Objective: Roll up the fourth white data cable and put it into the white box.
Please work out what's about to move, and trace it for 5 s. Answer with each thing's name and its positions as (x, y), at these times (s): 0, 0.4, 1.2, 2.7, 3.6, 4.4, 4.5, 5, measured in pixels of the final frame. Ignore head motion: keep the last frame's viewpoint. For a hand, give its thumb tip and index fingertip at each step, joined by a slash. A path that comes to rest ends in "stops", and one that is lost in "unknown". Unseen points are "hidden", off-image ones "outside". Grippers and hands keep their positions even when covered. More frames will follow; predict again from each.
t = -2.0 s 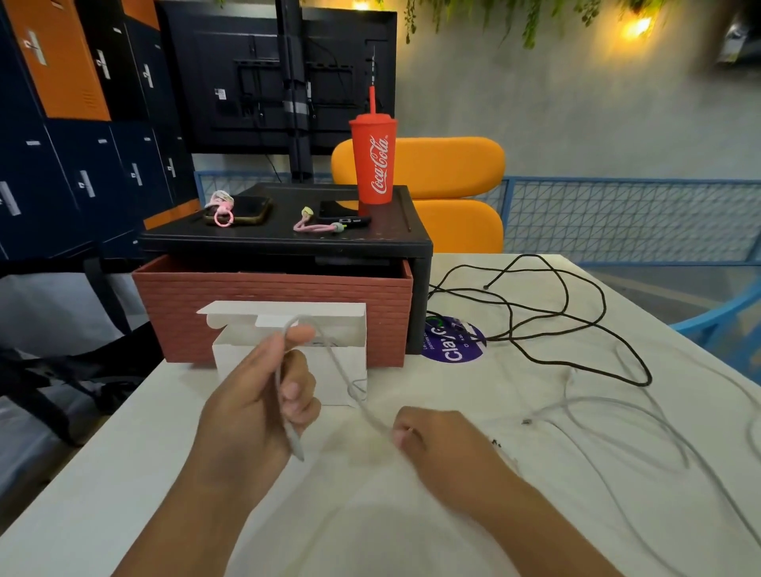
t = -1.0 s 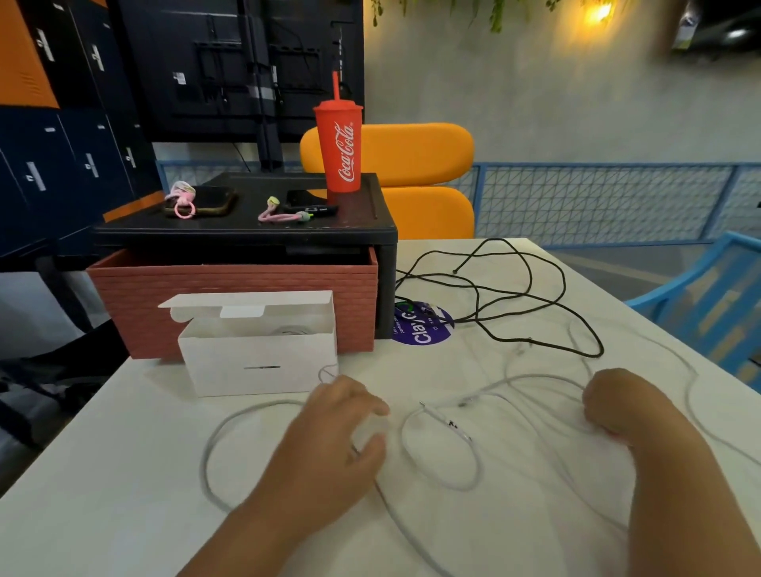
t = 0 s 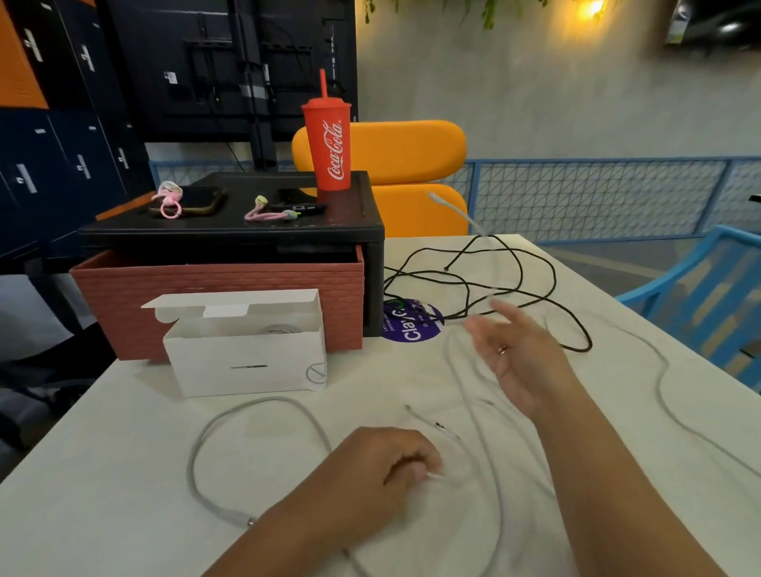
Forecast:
thick white data cable: (482, 446) (503, 471) (420, 549) (332, 334) (335, 380) (313, 386) (317, 386) (355, 354)
thin white data cable: (458, 446) (472, 388) stops
left hand: (423, 461)/(444, 467) (430, 470)/(450, 453) (243, 415)/(241, 410) (195, 312)/(252, 313) (320, 358)/(350, 368) (297, 341)/(337, 359) (301, 343)/(342, 371) (340, 393)/(340, 394)
right hand: (480, 322)/(483, 302) (488, 378)/(469, 359) (481, 341)/(470, 337) (383, 358)/(385, 377) (358, 362)/(371, 364) (354, 357)/(324, 364) (353, 353)/(338, 380) (401, 329)/(388, 362)

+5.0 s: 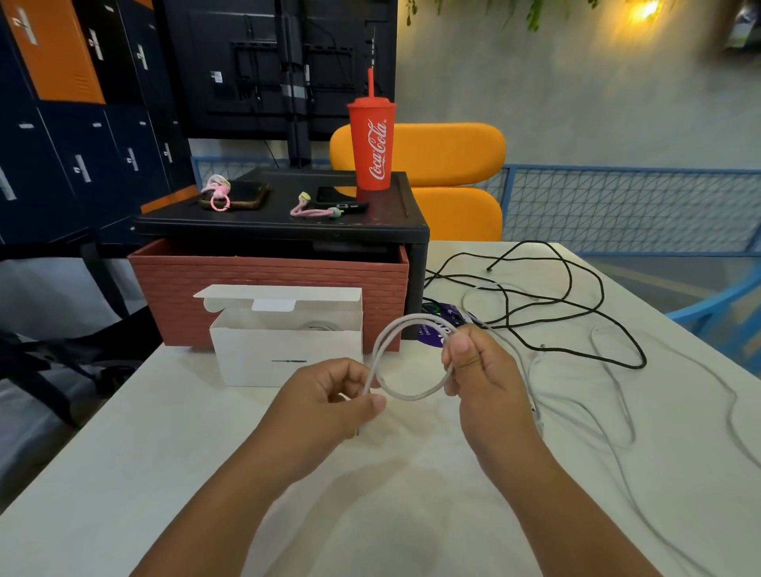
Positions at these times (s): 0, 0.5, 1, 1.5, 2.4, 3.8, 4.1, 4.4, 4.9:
thick white data cable: (411, 357) (392, 367) (412, 369) (394, 395) (333, 359) (390, 387) (391, 388) (389, 382) (333, 340)
left hand: (383, 395)/(384, 396) (342, 345)/(384, 357) (392, 368)/(408, 411) (383, 365)/(403, 389) (332, 349)/(351, 299) (399, 367)/(404, 376) (377, 364)/(413, 368) (370, 357)/(377, 382) (305, 319)/(334, 302)
right hand: (453, 334)/(438, 368) (430, 343)/(420, 379) (458, 325)/(442, 364) (434, 342)/(418, 377) (378, 401)/(365, 410) (415, 349)/(407, 389) (400, 352)/(366, 347) (398, 363)/(383, 354) (504, 313)/(496, 296)

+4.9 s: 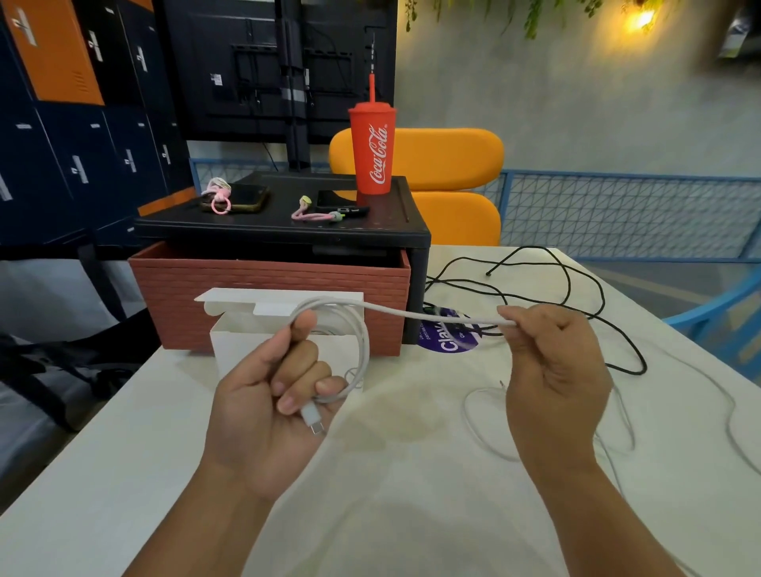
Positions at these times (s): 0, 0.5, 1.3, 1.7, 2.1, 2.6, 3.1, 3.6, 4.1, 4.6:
thick white data cable: (337, 345) (327, 341) (360, 358) (393, 390) (376, 382) (372, 379) (365, 371) (348, 364) (332, 360) (351, 363)
left hand: (309, 324)/(338, 307) (284, 331)/(295, 323) (380, 378)/(383, 331) (380, 379)/(404, 393) (379, 371)/(382, 397) (361, 365)/(372, 394) (350, 357)/(346, 399) (316, 336)/(331, 375) (327, 344)/(352, 317) (374, 369)/(388, 373)
right hand: (507, 319)/(499, 302) (449, 365)/(426, 367) (387, 397)/(377, 402) (430, 348)/(418, 322) (435, 357)/(424, 335) (419, 359)/(417, 369) (409, 309)/(400, 314) (417, 315)/(412, 333) (374, 411)/(352, 404) (390, 460)/(366, 471)

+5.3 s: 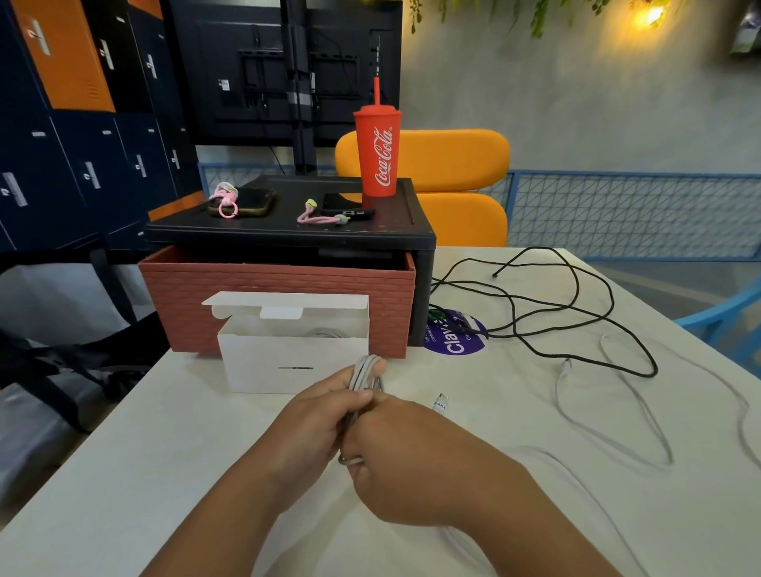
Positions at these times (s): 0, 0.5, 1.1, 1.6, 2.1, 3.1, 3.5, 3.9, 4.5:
thick white data cable: (361, 387) (349, 392) (347, 394) (340, 385) (372, 431) (368, 453) (369, 476) (366, 475) (372, 411)
left hand: (367, 390)/(396, 366) (359, 376)/(388, 362) (357, 368)/(383, 352) (327, 343)/(356, 340) (342, 346)/(375, 428) (369, 348)/(406, 376) (361, 360)/(418, 429) (354, 363)/(410, 437) (348, 350)/(374, 354)
right hand: (355, 448)/(372, 468) (361, 430)/(377, 456) (364, 422)/(372, 452) (338, 475)/(336, 490) (342, 403)/(348, 379) (345, 401)/(345, 420) (339, 425)/(343, 439) (340, 422)/(351, 438) (365, 354)/(364, 368)

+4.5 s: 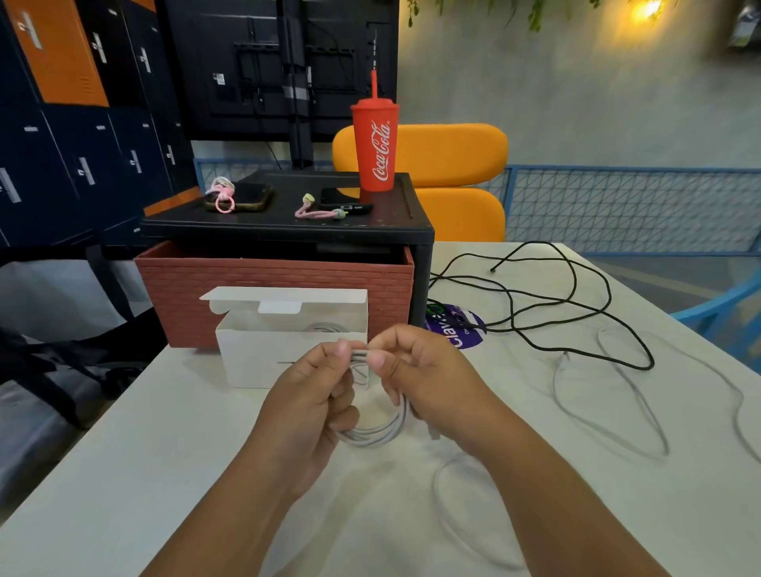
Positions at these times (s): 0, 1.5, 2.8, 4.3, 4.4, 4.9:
thick white data cable: (371, 404) (353, 389) (356, 366) (375, 374) (375, 372) (391, 320)
white cardboard box: (291, 338) (291, 338) (291, 338) (299, 349) (312, 350) (374, 360)
left hand: (347, 344)/(373, 348) (315, 330)/(339, 319) (311, 325)/(341, 331) (281, 349)/(264, 344) (292, 350)/(275, 350) (342, 387)/(324, 308)
right hand: (364, 347)/(363, 362) (369, 353)/(359, 368) (389, 335)/(387, 344) (392, 352)/(371, 340) (393, 350)/(373, 333) (419, 313)/(406, 288)

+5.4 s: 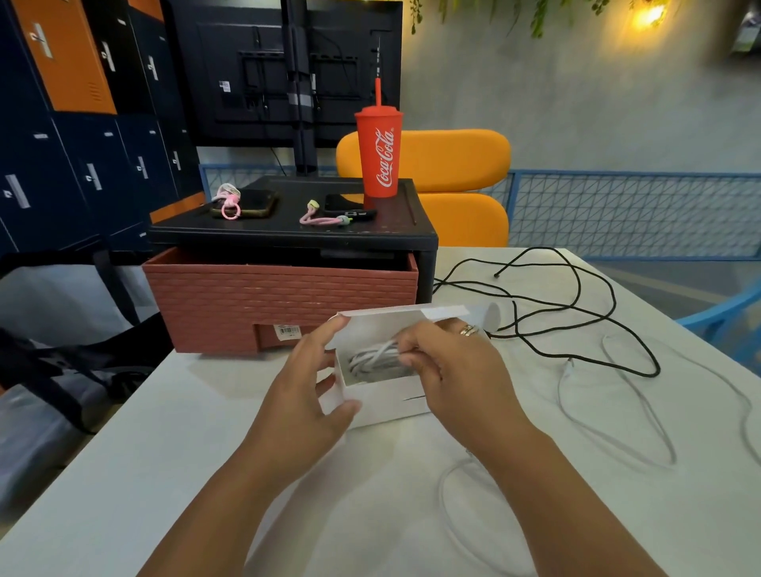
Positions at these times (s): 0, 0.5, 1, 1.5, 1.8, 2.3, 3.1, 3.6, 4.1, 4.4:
thick white data cable: (378, 359) (369, 382) (369, 369) (368, 365) (366, 364) hidden hidden hidden hidden hidden
white cardboard box: (398, 371) (405, 369) (402, 377) (400, 382) (402, 381) (396, 383) (372, 398) (374, 392) (376, 397) (376, 404)
left hand: (363, 400)/(355, 320) (367, 406)/(364, 328) (341, 404)/(350, 337) (347, 391)/(373, 359) (345, 389)/(366, 343) (334, 380)/(361, 359) (301, 371)/(320, 353) (308, 394)/(316, 336) (319, 382)/(319, 348) (329, 377)/(303, 340)
right hand: (405, 352)/(398, 351) (398, 362)/(379, 365) (445, 348)/(417, 342) (413, 359)/(419, 345) (421, 358)/(434, 339) (450, 343)/(446, 342) (416, 380)/(422, 346) (421, 381)/(412, 337) (421, 373)/(425, 341) (420, 373)/(431, 357)

